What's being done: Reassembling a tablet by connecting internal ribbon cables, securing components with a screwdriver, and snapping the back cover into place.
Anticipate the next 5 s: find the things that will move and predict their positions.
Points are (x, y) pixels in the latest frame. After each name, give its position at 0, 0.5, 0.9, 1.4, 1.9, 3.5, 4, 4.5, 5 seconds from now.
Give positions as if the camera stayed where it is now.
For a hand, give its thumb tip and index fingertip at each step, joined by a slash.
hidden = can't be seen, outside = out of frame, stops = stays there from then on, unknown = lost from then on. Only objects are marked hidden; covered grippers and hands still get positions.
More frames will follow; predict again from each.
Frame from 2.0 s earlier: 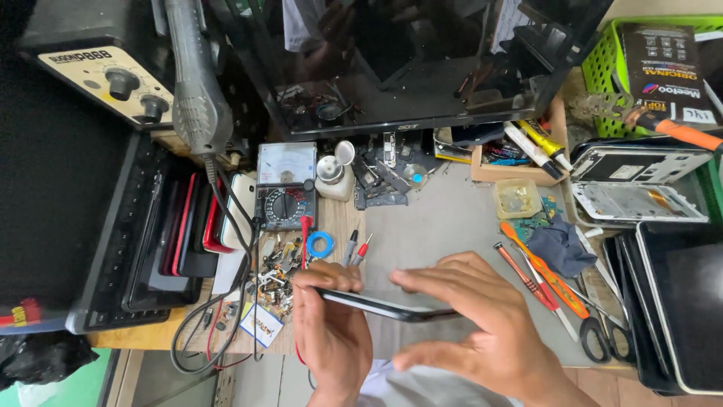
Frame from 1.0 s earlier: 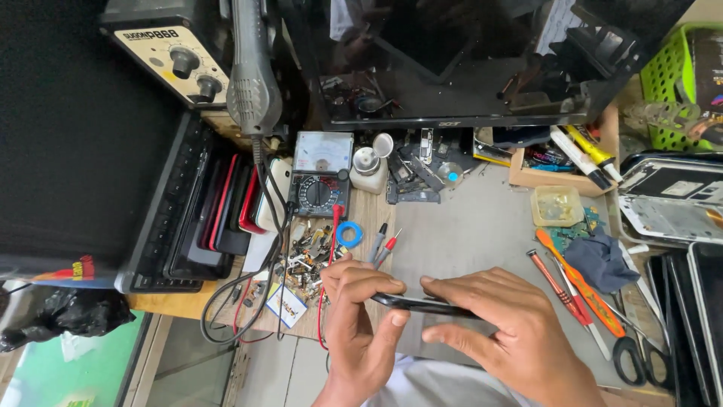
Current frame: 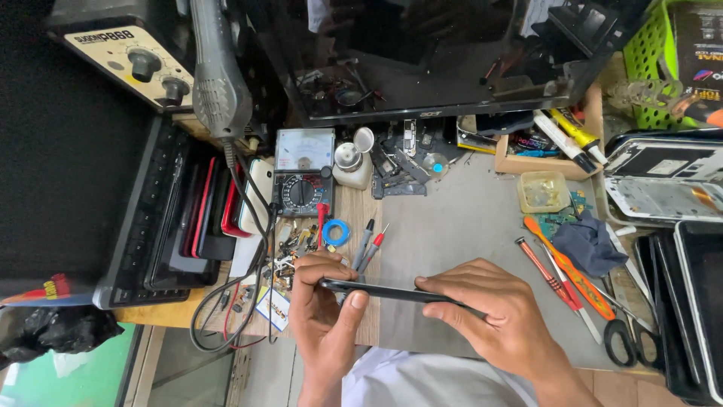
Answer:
black tablet: (401, 294) (397, 288) (400, 293) (395, 291) (417, 284) (112, 330) (119, 301) (121, 275) (142, 252)
left hand: (358, 291)/(347, 276) (340, 280)/(332, 268) (349, 288)/(338, 276) (335, 283)/(328, 273) (364, 292)/(347, 275) outside (129, 343)/(120, 361) (128, 314)/(122, 321) (147, 285)/(137, 292)
right hand: (424, 310)/(420, 285) (448, 317)/(441, 280) (445, 307)/(435, 286) (459, 316)/(448, 285) (483, 299)/(472, 282) outside/(358, 374) (203, 290)/(173, 284) (203, 281)/(184, 273) (204, 271)/(195, 268)

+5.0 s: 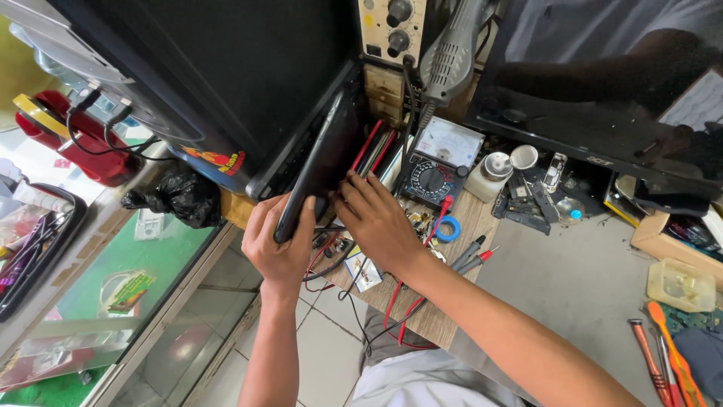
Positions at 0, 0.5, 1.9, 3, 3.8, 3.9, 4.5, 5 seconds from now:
black tablet: (319, 164) (329, 165) (338, 161) (335, 168) (350, 166) (351, 167) (342, 159) (338, 165)
left hand: (307, 193)/(300, 194) (320, 188)/(297, 187) (314, 219)/(303, 218) (315, 219)/(304, 222) (333, 216)/(297, 206) (336, 213)/(298, 204) (325, 201)/(295, 208) (323, 202)/(300, 209)
right hand: (340, 205)/(334, 199) (342, 207)/(335, 198) (358, 202)/(341, 196) (371, 186)/(349, 182) (359, 263)/(370, 201) (346, 258)/(366, 191) (313, 262)/(344, 193) (354, 220)/(352, 171)

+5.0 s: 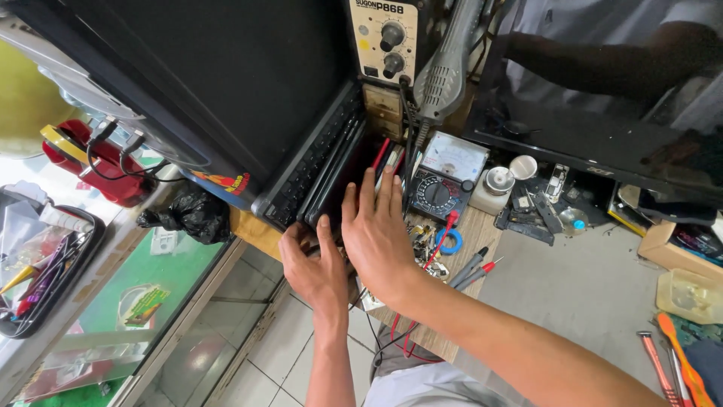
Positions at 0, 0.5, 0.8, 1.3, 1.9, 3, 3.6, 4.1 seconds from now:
bunch of red, black and white phones: (389, 161) (394, 159) (392, 154) (390, 164) (383, 179) (366, 183) stops
left hand: (325, 217)/(304, 225) (322, 218)/(307, 225) (325, 219)/(308, 224) (321, 225)/(299, 233) (312, 223)/(307, 235) (332, 224)/(326, 251) (336, 216)/(320, 249) (332, 216)/(316, 249)
right hand: (356, 234)/(352, 187) (373, 205)/(363, 186) (403, 197)/(374, 188) (372, 209)/(356, 196) (419, 177)/(414, 167) (381, 193)/(367, 153) (380, 198)/(379, 134) (386, 201)/(374, 132)

